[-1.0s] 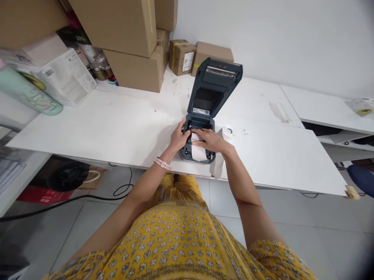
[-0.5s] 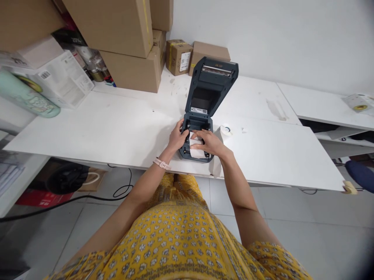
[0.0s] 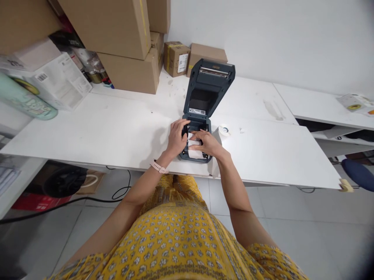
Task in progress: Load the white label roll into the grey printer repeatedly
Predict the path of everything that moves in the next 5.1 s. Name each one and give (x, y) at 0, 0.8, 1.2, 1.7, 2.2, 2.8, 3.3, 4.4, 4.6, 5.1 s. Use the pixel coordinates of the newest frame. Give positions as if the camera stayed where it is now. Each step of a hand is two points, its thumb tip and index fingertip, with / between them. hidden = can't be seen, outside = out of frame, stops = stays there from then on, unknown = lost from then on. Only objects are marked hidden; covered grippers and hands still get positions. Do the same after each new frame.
white label roll: (195, 143) (195, 141) (195, 140) (196, 141) (197, 144) hidden hidden hidden hidden (198, 152)
left hand: (186, 134)/(190, 124) (195, 155)/(199, 148) (195, 156)/(200, 148) (197, 167)/(203, 153) (196, 165)/(201, 164) (186, 141)/(175, 128) (191, 145)/(185, 134) (193, 162)/(192, 180) (173, 146)/(178, 149) (183, 136)/(182, 125)
right hand: (187, 148)/(190, 142) (197, 150)/(191, 142) (202, 139)/(194, 143) (201, 140)/(194, 143) (242, 47)/(229, 47) (207, 147)/(218, 132) (206, 149)/(215, 138) (202, 151)/(205, 140) (196, 150)/(195, 145) (220, 148)/(224, 130)

